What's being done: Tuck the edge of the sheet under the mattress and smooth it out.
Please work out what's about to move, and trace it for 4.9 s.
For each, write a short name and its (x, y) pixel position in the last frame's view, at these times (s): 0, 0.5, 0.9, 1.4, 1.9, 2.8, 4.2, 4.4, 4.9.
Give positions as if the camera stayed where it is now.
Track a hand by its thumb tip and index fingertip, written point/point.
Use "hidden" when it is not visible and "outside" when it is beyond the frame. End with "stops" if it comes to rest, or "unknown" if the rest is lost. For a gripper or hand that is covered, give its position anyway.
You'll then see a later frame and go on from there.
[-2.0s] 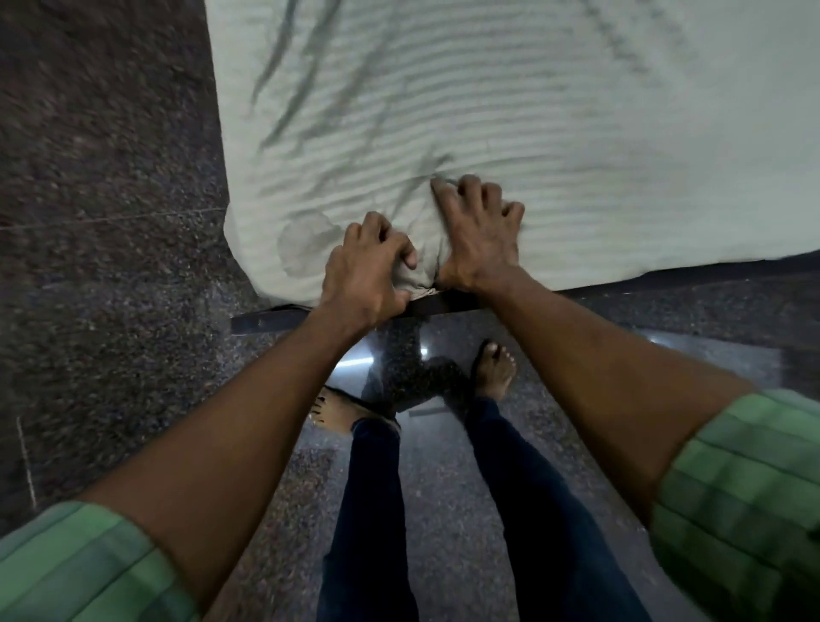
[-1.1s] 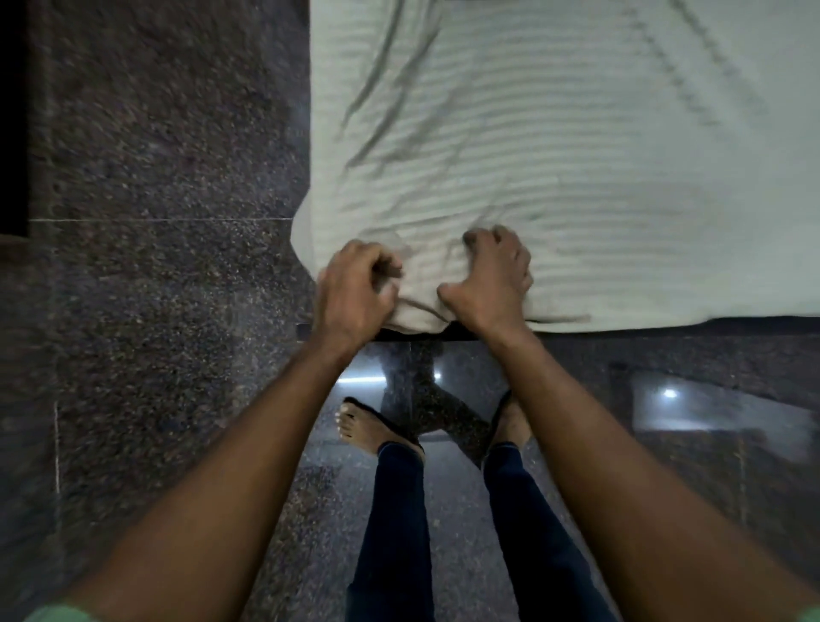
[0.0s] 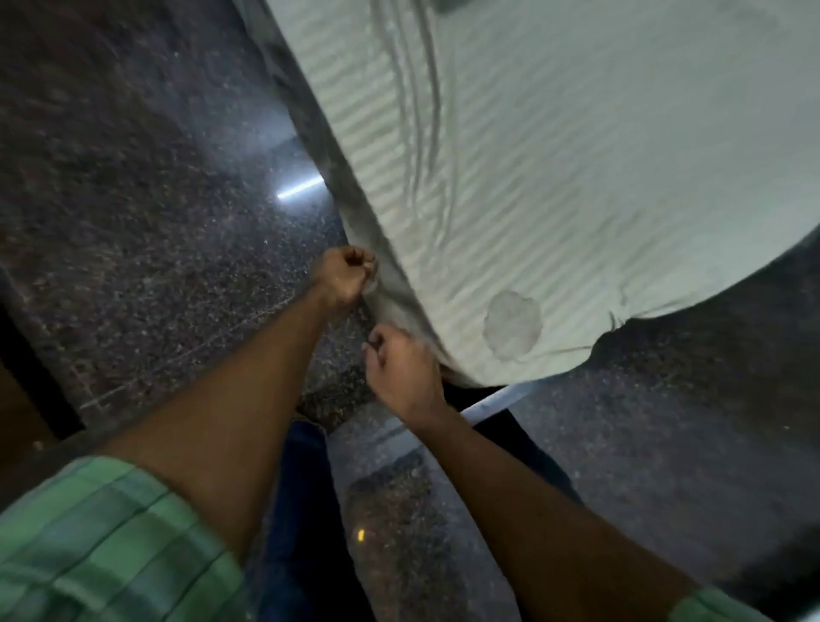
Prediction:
pale striped bed sheet: (551, 154) (499, 180) (469, 174) (442, 169) (435, 166) (386, 63) outside outside outside
left hand: (361, 272)/(372, 268) (293, 267)/(312, 269) (337, 241)/(357, 245) (313, 131)/(347, 177) (325, 128)/(361, 172) (268, 74)/(276, 90) outside outside outside
right hand: (366, 347)/(372, 347) (366, 283)/(352, 299) (406, 295)/(400, 296) (386, 282)/(388, 264) (398, 284)/(406, 247) (293, 137)/(294, 131) (247, 29)/(241, 22) outside outside

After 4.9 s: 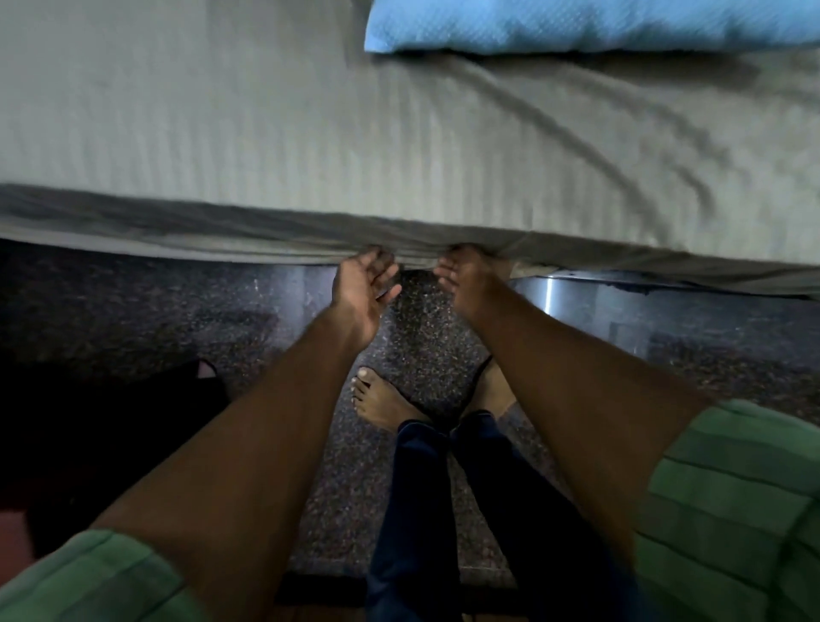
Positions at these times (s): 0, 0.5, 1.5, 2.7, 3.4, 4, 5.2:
pale striped bed sheet: (397, 147) (405, 154) (565, 164) (789, 174) (771, 185) (520, 151) outside
left hand: (368, 260)/(386, 252) (434, 272)/(430, 270) (568, 271)/(550, 284) (771, 289)/(762, 307) (612, 292)/(619, 298) (425, 240)/(430, 247) (398, 75)/(415, 132)
right hand: (455, 251)/(447, 255) (439, 264)/(456, 283) (542, 268)/(532, 292) (794, 296)/(792, 298) (664, 318)/(658, 321) (477, 256)/(468, 271) (477, 143)/(463, 191)

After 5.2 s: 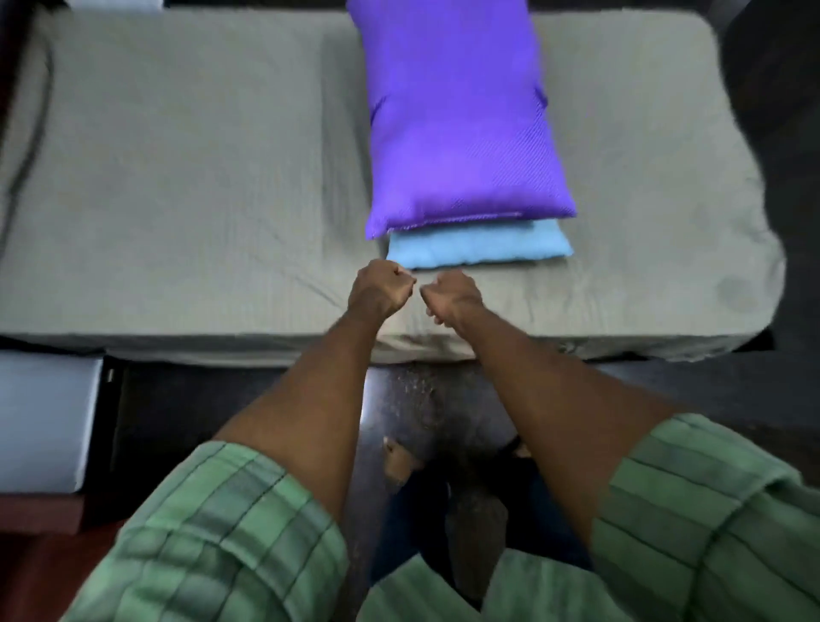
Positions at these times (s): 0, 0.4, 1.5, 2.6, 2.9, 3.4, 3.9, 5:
pale striped bed sheet: (340, 186) (340, 186) (340, 186) (340, 186) (340, 186) (340, 186) (448, 198) (494, 232)
purple dotted pillow: (461, 109) (461, 109) (457, 86) (688, 107) (721, 96) (724, 105) stops
light blue pillow: (477, 242) (477, 242) (468, 245) (690, 248) stops
left hand: (406, 280)/(411, 290) (471, 109)/(468, 134) (453, 122)/(405, 148) (776, 103)/(756, 103) (743, 105)/(737, 107) (491, 247)/(507, 253) (478, 308)/(484, 299) (537, 318)/(537, 311)
right hand: (427, 294)/(427, 303) (489, 121)/(496, 133) (499, 118)/(549, 130) (778, 134)/outside (743, 118)/(758, 91) (537, 254)/(532, 242) (517, 302)/(510, 296) (572, 359)/(564, 369)

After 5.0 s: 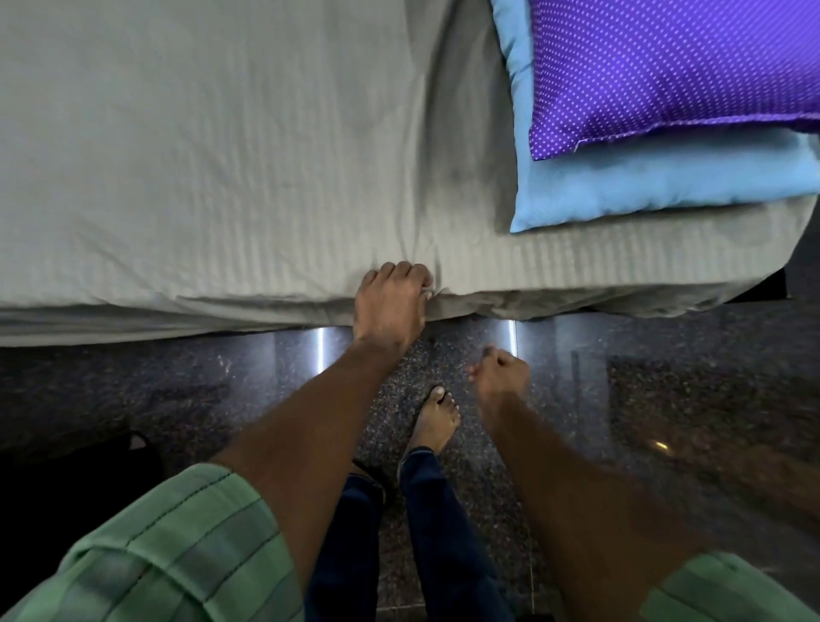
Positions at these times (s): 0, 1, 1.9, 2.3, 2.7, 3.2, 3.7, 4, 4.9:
pale striped bed sheet: (346, 154) (334, 178) (273, 206) (269, 211) (275, 222) (264, 216) (187, 181) (158, 180) (186, 201)
left hand: (426, 291)/(426, 280) (349, 325)/(352, 336) (178, 313)/(189, 333) (194, 308)/(198, 303) (166, 298)/(207, 294) (180, 318)/(205, 319) outside/(14, 315) outside outside/(12, 323)
right hand: (487, 346)/(473, 361) (403, 334)/(403, 345) (252, 314)/(245, 323) (264, 307)/(263, 299) (314, 300)/(285, 282) (282, 309)/(268, 300) (82, 312)/(67, 307) (55, 303)/(29, 305) (92, 321)/(93, 331)

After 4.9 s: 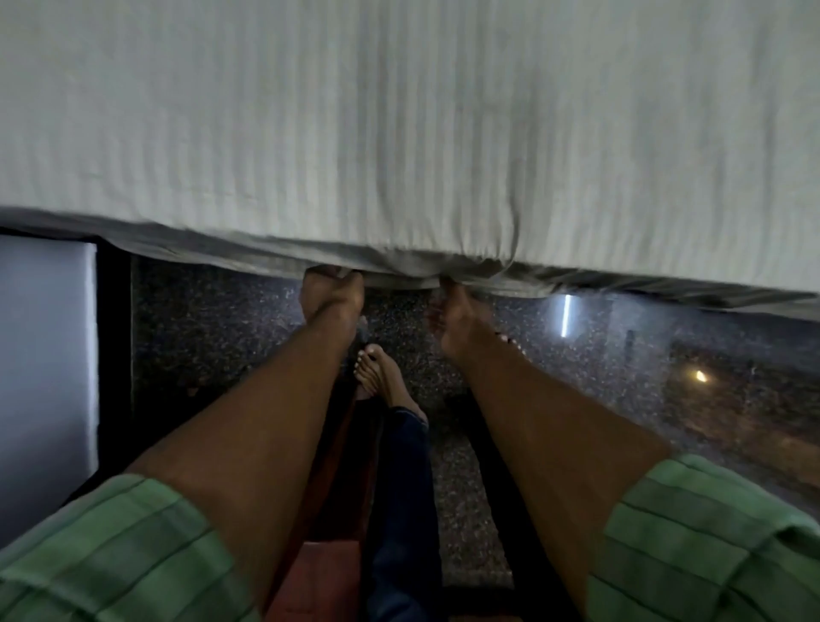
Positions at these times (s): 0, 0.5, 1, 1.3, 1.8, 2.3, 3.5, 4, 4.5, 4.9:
pale striped bed sheet: (423, 135) (402, 177) (405, 156) (401, 159) (386, 157) (299, 99) (266, 141) (259, 133) (251, 125) (228, 60)
left hand: (351, 262)/(345, 270) (362, 262)/(352, 287) (348, 254)/(361, 255) (329, 252)/(373, 249) (343, 251)/(381, 260) (200, 253)/(209, 253) (191, 245)/(195, 254) unknown
right hand: (441, 281)/(438, 292) (411, 267)/(421, 273) (468, 275)/(454, 256) (479, 254)/(446, 231) (468, 262)/(437, 244) (276, 252)/(251, 251) (243, 259)/(228, 259) unknown

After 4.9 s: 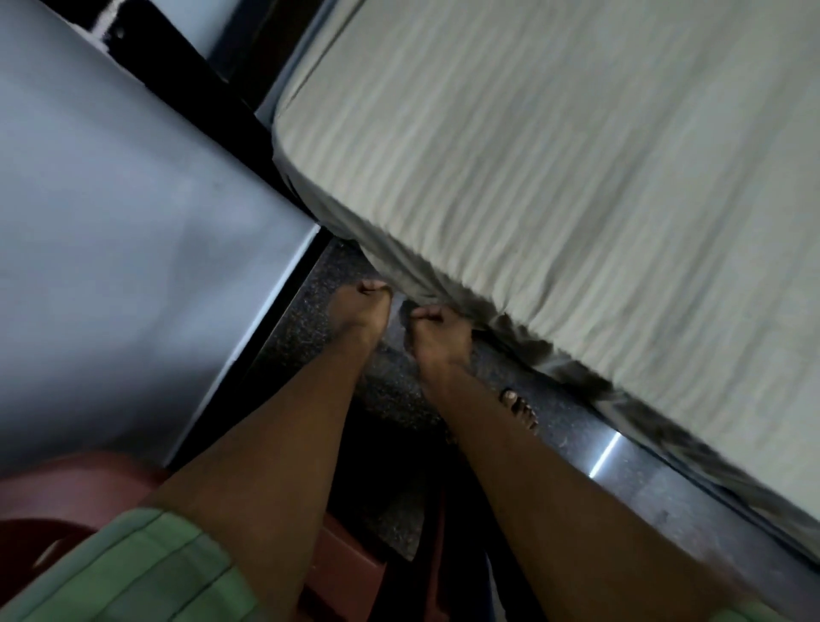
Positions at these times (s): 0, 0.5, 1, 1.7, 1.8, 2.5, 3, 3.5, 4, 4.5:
pale striped bed sheet: (589, 192) (644, 123) (656, 62) (631, 43) (632, 6) (628, 39) (611, 60) (615, 33) (652, 8) (637, 18)
left hand: (386, 291)/(388, 299) (337, 226)/(339, 218) (424, 194)/(415, 157) (371, 86)/(353, 42) (387, 77)/(373, 31) outside outside outside outside outside
right hand: (413, 319)/(408, 317) (383, 244)/(402, 177) (446, 203)/(450, 148) (425, 39)/outside (395, 77)/(386, 26) outside outside outside outside outside

